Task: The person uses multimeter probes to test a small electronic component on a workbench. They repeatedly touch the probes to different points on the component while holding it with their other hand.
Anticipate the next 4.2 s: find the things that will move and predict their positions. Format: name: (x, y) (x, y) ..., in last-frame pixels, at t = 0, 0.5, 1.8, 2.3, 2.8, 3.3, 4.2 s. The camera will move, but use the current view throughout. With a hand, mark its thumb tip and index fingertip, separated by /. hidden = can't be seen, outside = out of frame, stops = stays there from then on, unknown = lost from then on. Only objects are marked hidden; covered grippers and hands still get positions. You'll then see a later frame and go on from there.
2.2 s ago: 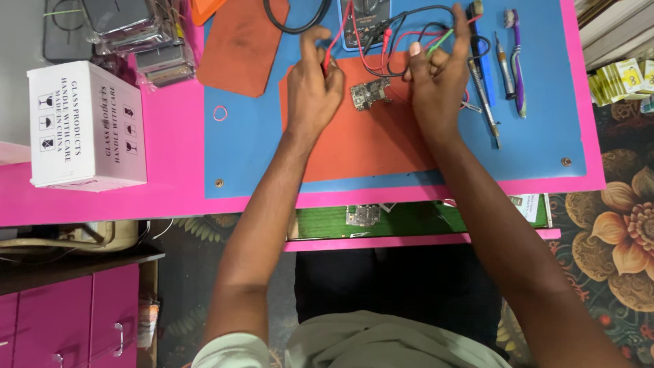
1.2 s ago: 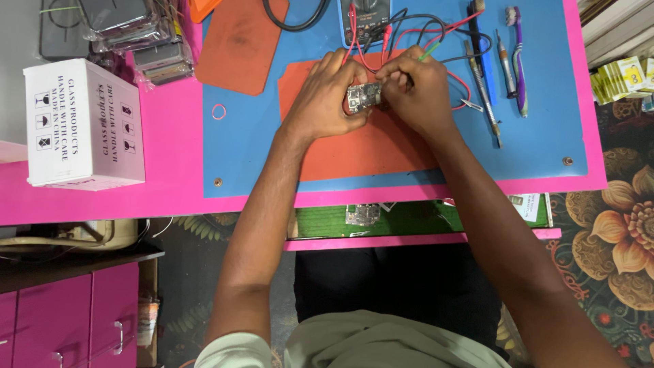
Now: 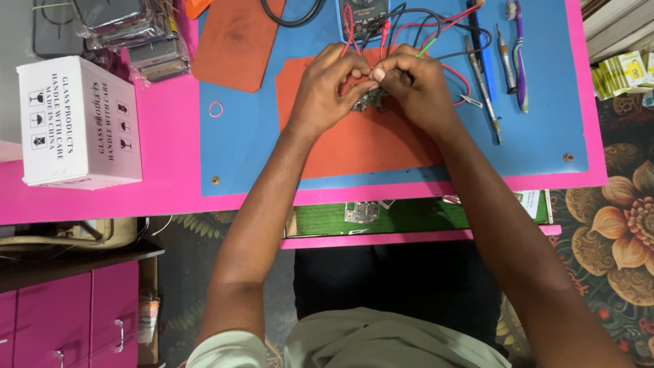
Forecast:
red multimeter probe: (345, 50) (345, 56) (328, 74) (331, 53) (338, 53) (340, 53) (346, 54)
green multimeter probe: (427, 46) (431, 50) (429, 53) (426, 45) (434, 38) (425, 55) (416, 58)
left hand: (378, 84)/(363, 74) (371, 73)/(362, 70) (358, 71)/(363, 66) (335, 63)/(354, 30) (342, 58)/(352, 40) (348, 99)/(347, 86) (345, 84)/(360, 68)
right hand: (376, 74)/(377, 74) (388, 78)/(374, 69) (422, 61)/(411, 20) (415, 50)/(400, 23) (415, 48)/(393, 23) (405, 46)/(408, 32) (397, 50)/(397, 47)

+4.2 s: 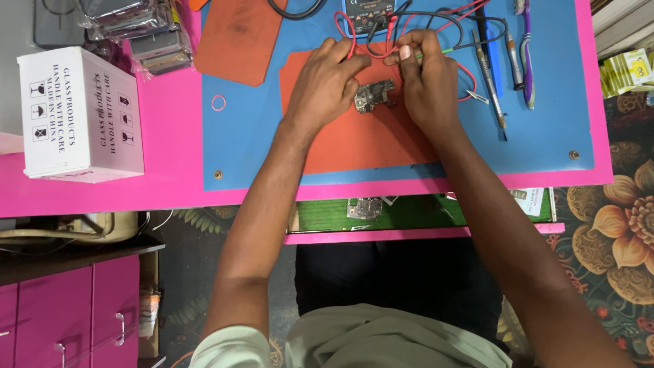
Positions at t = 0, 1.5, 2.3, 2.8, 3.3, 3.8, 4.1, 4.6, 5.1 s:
red multimeter probe: (352, 49) (333, 38) (343, 55) (354, 67) (355, 69) (355, 69) (355, 69) (357, 68) (345, 58)
green multimeter probe: (423, 54) (423, 54) (404, 67) (399, 71) (396, 72) (396, 72) (395, 72) (397, 71) (406, 66)
left hand: (349, 79)/(365, 63) (341, 67)/(350, 62) (351, 63)/(356, 49) (352, 64)/(357, 60) (353, 68)/(358, 61) (352, 68)/(357, 63) (351, 69)/(358, 65) (350, 67)/(358, 63) (344, 66)/(356, 61)
right hand: (404, 45)/(404, 42) (402, 52)/(408, 53) (383, 72)/(386, 69) (380, 79)/(383, 76) (376, 79)/(381, 75) (378, 79)/(379, 75) (375, 77)/(379, 73) (374, 78)/(380, 76) (382, 68)/(388, 68)

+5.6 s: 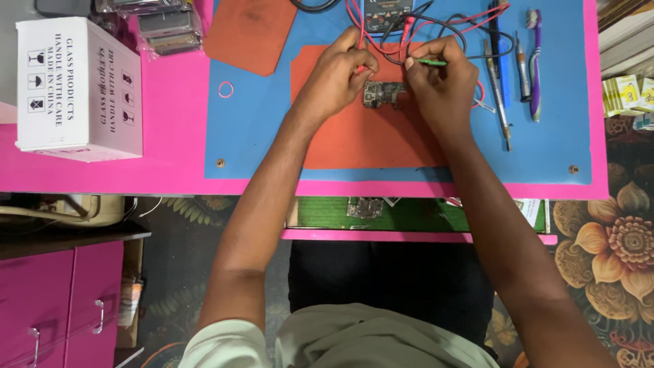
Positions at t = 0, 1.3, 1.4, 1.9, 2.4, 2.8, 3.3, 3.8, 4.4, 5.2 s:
red multimeter probe: (361, 68) (370, 74) (366, 71) (375, 64) stops
green multimeter probe: (431, 62) (433, 65) (433, 65) (426, 70) (430, 72) (425, 73) (425, 72) (420, 78) stops
left hand: (372, 72)/(373, 68) (382, 81)/(387, 79) (376, 77)/(385, 75) (369, 69)/(383, 61) (368, 70)/(379, 62) (377, 70)/(378, 62) (379, 71)/(378, 63) (376, 74)/(378, 66) stops
right hand: (411, 58)/(420, 58) (416, 65)/(422, 62) (416, 66)/(421, 62) (410, 75)/(413, 60) (403, 75)/(410, 71) (401, 77)/(408, 75) (404, 78)/(410, 75) (399, 85)/(403, 81) (395, 87)/(402, 83) (401, 85)/(406, 81)

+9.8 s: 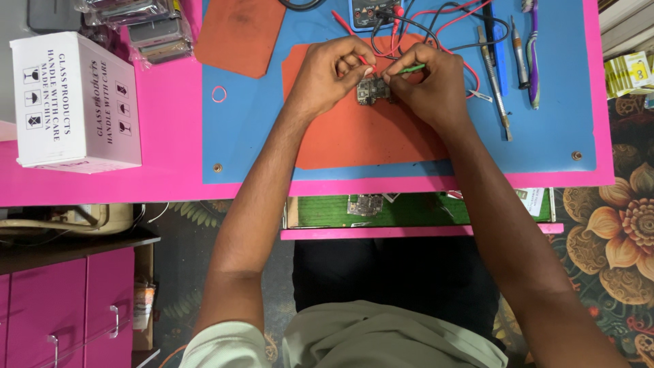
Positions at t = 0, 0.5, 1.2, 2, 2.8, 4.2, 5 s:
right hand: (387, 75)/(395, 75) (386, 74)/(395, 74) (386, 75)/(394, 75) (386, 75)/(394, 73) (388, 77)/(395, 75) (389, 68)/(398, 64) (389, 70)/(400, 61)

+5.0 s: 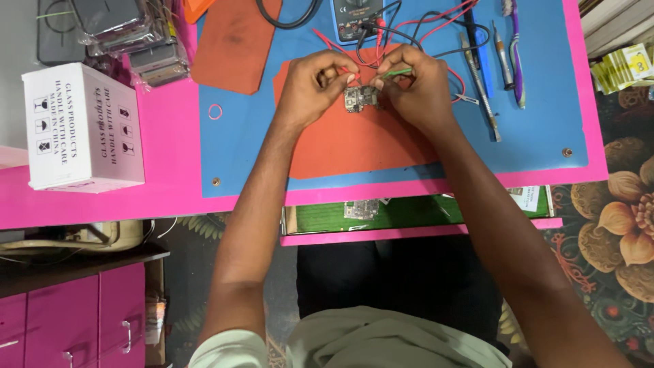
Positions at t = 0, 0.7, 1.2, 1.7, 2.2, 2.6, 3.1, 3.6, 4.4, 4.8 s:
small phone circuit board: (362, 98) (363, 89) (363, 89) (362, 95) (361, 100) (374, 92) (372, 126) (376, 127) (371, 112) (351, 94)
green multimeter probe: (400, 73) (399, 72) (400, 74) (399, 69) (384, 86) (380, 83) (375, 81) (382, 95) (381, 78) (381, 70)
left hand: (353, 76)/(353, 70) (339, 77)/(348, 77) (343, 76)/(351, 77) (338, 78)/(344, 78) (331, 65)/(340, 64) stops
right hand: (375, 78)/(384, 69) (377, 80)/(385, 72) (383, 84)/(387, 75) (380, 76)/(387, 66) (369, 93)/(368, 81) (369, 86)/(370, 70) (377, 105)/(359, 78) (395, 137)/(363, 104) (379, 129)/(383, 94) (358, 114)/(372, 66)

